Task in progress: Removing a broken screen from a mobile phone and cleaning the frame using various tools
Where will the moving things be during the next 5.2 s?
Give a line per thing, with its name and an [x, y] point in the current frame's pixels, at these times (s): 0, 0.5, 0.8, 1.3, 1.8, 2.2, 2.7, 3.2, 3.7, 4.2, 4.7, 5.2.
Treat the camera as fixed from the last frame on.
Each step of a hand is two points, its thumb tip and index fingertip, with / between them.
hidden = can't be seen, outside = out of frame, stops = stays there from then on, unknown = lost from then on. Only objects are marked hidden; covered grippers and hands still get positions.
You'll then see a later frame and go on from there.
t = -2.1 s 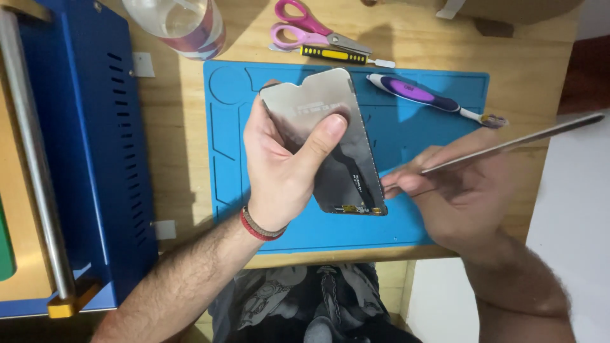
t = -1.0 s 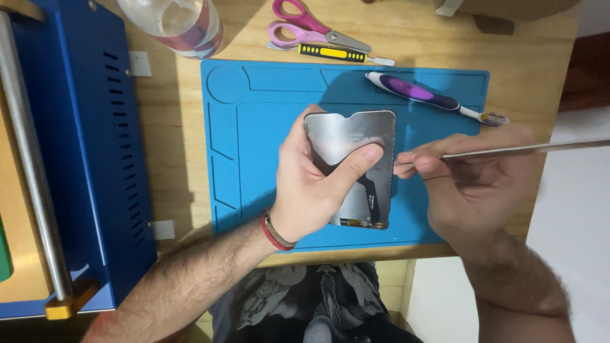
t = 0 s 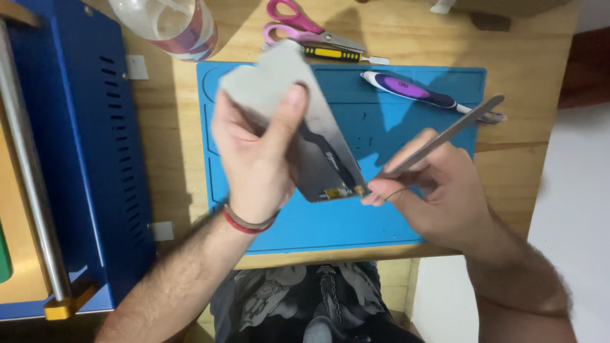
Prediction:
phone screen with silver backing and flex cable: [297, 129] [297, 125] [325, 110] [338, 95] [322, 90] [325, 93] [324, 93] [321, 92] [325, 95] [324, 93] [318, 92] [316, 90]
long thin metal scalpel tool: [435, 143] [462, 128] [492, 126] [513, 135] [503, 144] [504, 149] [498, 154] [501, 149] [506, 141] [505, 160] [506, 161] [504, 140]
left hand: [296, 94]/[265, 79] [285, 91]/[261, 76] [325, 152]/[299, 73] [384, 165]/[330, 79] [377, 152]/[317, 79] [377, 153]/[318, 86] [375, 154]/[317, 89] [374, 151]/[310, 88] [376, 152]/[315, 94] [380, 158]/[322, 113] [377, 154]/[316, 81] [373, 150]/[314, 87]
right hand: [372, 183]/[380, 186] [376, 171]/[414, 151] [392, 150]/[440, 139] [411, 147]/[438, 142] [408, 152]/[424, 155] [403, 155]/[424, 154] [404, 151]/[426, 154] [399, 152]/[420, 155] [400, 150]/[421, 153] [406, 160]/[418, 163] [402, 158]/[420, 159] [398, 156]/[415, 159]

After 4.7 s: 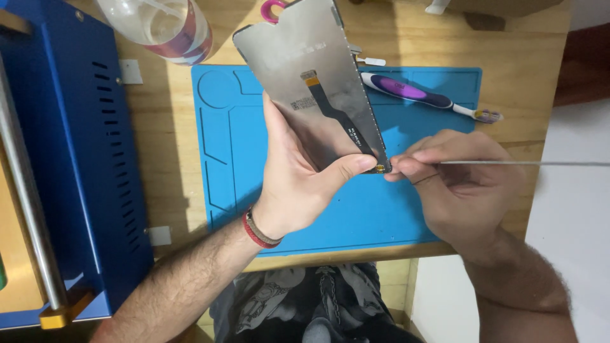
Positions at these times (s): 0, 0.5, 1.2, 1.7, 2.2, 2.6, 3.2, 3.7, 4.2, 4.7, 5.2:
phone screen with silver backing and flex cable: [315, 95] [313, 94] [304, 96] [305, 94] [295, 98] [294, 100] [293, 104] [293, 103] [288, 101] [305, 98] [313, 133]
long thin metal scalpel tool: [503, 163] [501, 142] [502, 147] [502, 156] [498, 149] [497, 149] [495, 143] [491, 143] [444, 150] [497, 141] [540, 129]
left hand: [374, 157]/[312, 85] [371, 153]/[310, 91] [364, 151]/[304, 119] [364, 148]/[305, 113] [358, 145]/[298, 122] [355, 142]/[294, 113] [353, 143]/[289, 106] [350, 143]/[289, 109] [351, 138]/[291, 115] [361, 152]/[311, 120] [372, 165]/[379, 161]
right hand: [400, 160]/[417, 161] [396, 158]/[413, 161] [412, 154]/[423, 153] [402, 155]/[426, 154] [394, 152]/[420, 151] [400, 144]/[421, 146] [395, 144]/[419, 145] [393, 142]/[417, 145] [361, 163]/[382, 162] [399, 139]/[421, 146] [456, 133]/[462, 131]

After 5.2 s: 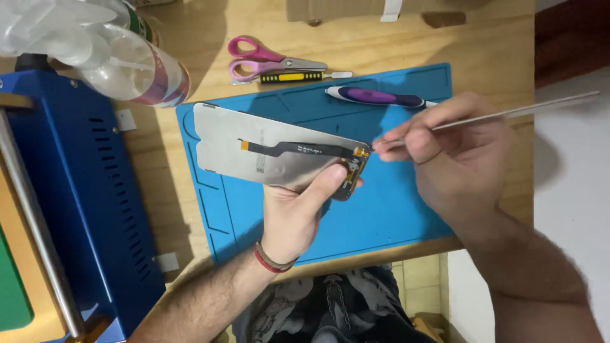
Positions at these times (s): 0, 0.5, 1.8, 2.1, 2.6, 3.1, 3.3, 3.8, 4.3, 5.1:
phone screen with silver backing and flex cable: [282, 151] [281, 154] [278, 151] [277, 150] [278, 157] [276, 154] [276, 151] [261, 151] [257, 149] [265, 149]
long thin metal scalpel tool: [486, 118] [485, 122] [467, 124] [468, 123] [475, 124] [474, 128] [470, 129] [414, 222] [406, 222] [398, 213]
left hand: [340, 172]/[349, 168] [343, 171]/[354, 171] [337, 165]/[342, 173] [334, 162]/[329, 192] [339, 164]/[345, 175] [337, 162]/[328, 195] [335, 160]/[327, 192] [320, 163]/[319, 149] [315, 161]/[317, 163] [314, 157]/[302, 138]
right hand: [409, 133]/[419, 129] [401, 135]/[418, 132] [396, 132]/[412, 128] [387, 132]/[415, 129] [398, 134]/[420, 132] [391, 133]/[415, 132] [383, 136]/[403, 137] [371, 189]/[377, 179] [358, 183]/[369, 185] [361, 172]/[360, 170]

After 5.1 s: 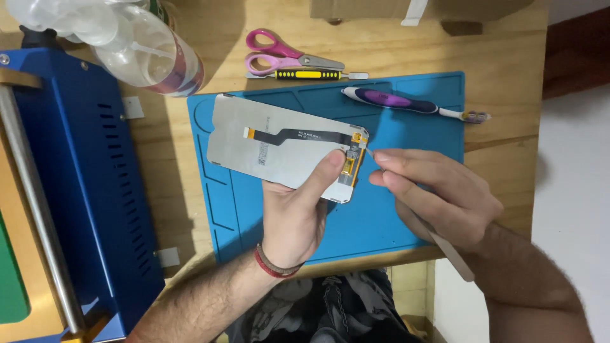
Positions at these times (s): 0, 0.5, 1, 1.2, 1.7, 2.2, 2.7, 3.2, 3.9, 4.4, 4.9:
long thin metal scalpel tool: [421, 219] [483, 159] [486, 154] [483, 156] [483, 153] [481, 153] [482, 154] [482, 154] [479, 159] [482, 155] [483, 152]
left hand: [336, 158]/[324, 138] [345, 167]/[348, 159] [351, 169]/[358, 155] [350, 166]/[358, 154] [349, 164]/[354, 155] [350, 166]/[356, 152] [351, 168]/[355, 152] [349, 168]/[355, 154] [350, 169]/[356, 154] [351, 169]/[356, 155] [350, 166]/[353, 151]
right hand: [383, 176]/[386, 174] [417, 152]/[423, 141] [414, 146]/[436, 143] [408, 144]/[432, 145] [410, 145]/[431, 143] [405, 146]/[431, 144] [410, 149]/[431, 146] [405, 151]/[431, 148] [401, 154]/[429, 153] [403, 153]/[431, 150] [397, 153]/[423, 150]

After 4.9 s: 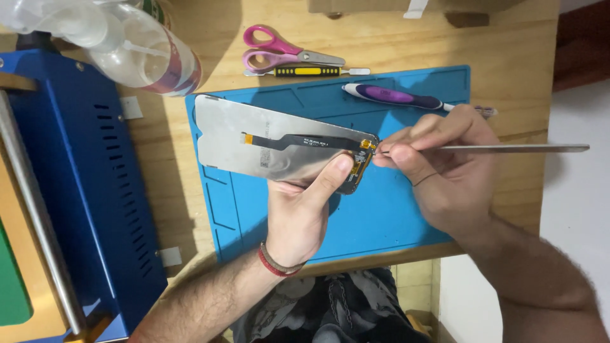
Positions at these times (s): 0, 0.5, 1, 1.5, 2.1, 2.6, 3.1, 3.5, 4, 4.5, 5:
phone screen with silver backing and flex cable: [284, 144] [282, 143] [281, 140] [281, 138] [282, 139] [280, 137] [282, 136] [283, 137] [286, 178] [375, 278] [369, 275]
long thin metal scalpel tool: [482, 149] [477, 149] [469, 145] [467, 147] [470, 142] [464, 141] [466, 141] [466, 138] [502, 122] [480, 157] [509, 192]
left hand: [345, 165]/[349, 149] [345, 163]/[351, 151] [342, 159]/[348, 141] [339, 155]/[343, 139] [343, 157]/[352, 142] [341, 155]/[350, 144] [342, 157]/[350, 143] [339, 155]/[343, 139] [348, 188]/[354, 180] [363, 249]/[402, 249] [369, 236]/[401, 224]
right hand: [394, 150]/[421, 148] [390, 153]/[417, 151] [385, 148]/[412, 147] [384, 148]/[411, 148] [390, 147]/[418, 142] [385, 150]/[410, 147] [384, 152]/[409, 149] [383, 152]/[408, 150] [426, 137]/[409, 139] [402, 195]/[388, 198] [387, 208]/[393, 202]

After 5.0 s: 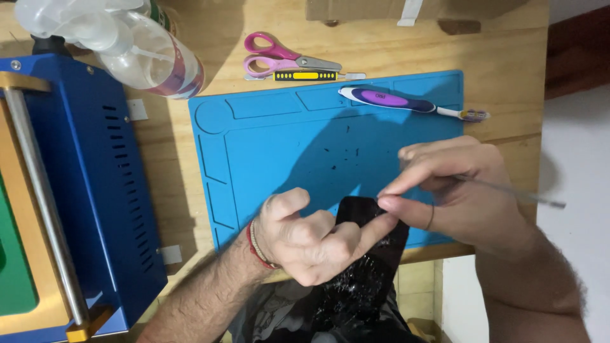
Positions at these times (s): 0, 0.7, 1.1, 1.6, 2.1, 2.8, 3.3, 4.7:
phone screen with silver backing and flex cable: [362, 269] [372, 274] [371, 274] [366, 268] [373, 277] [342, 271] [264, 138] [259, 134]
long thin metal scalpel tool: [496, 188] [464, 140] [449, 153] [465, 224] [459, 148] [502, 141] [462, 141] [419, 110]
left hand: [362, 231]/[394, 220] [369, 243]/[394, 241] [363, 244]/[393, 240] [374, 227]/[391, 216] [361, 252]/[393, 249] [356, 223]/[364, 211] [327, 164]/[333, 151] [326, 155]/[325, 167]
right hand: [380, 204]/[386, 198] [378, 169]/[397, 162] [385, 165]/[382, 162] [380, 206]/[377, 201] [386, 155]/[395, 156] [474, 113]/[402, 150] [402, 154]/[383, 139] [383, 144]/[379, 136]

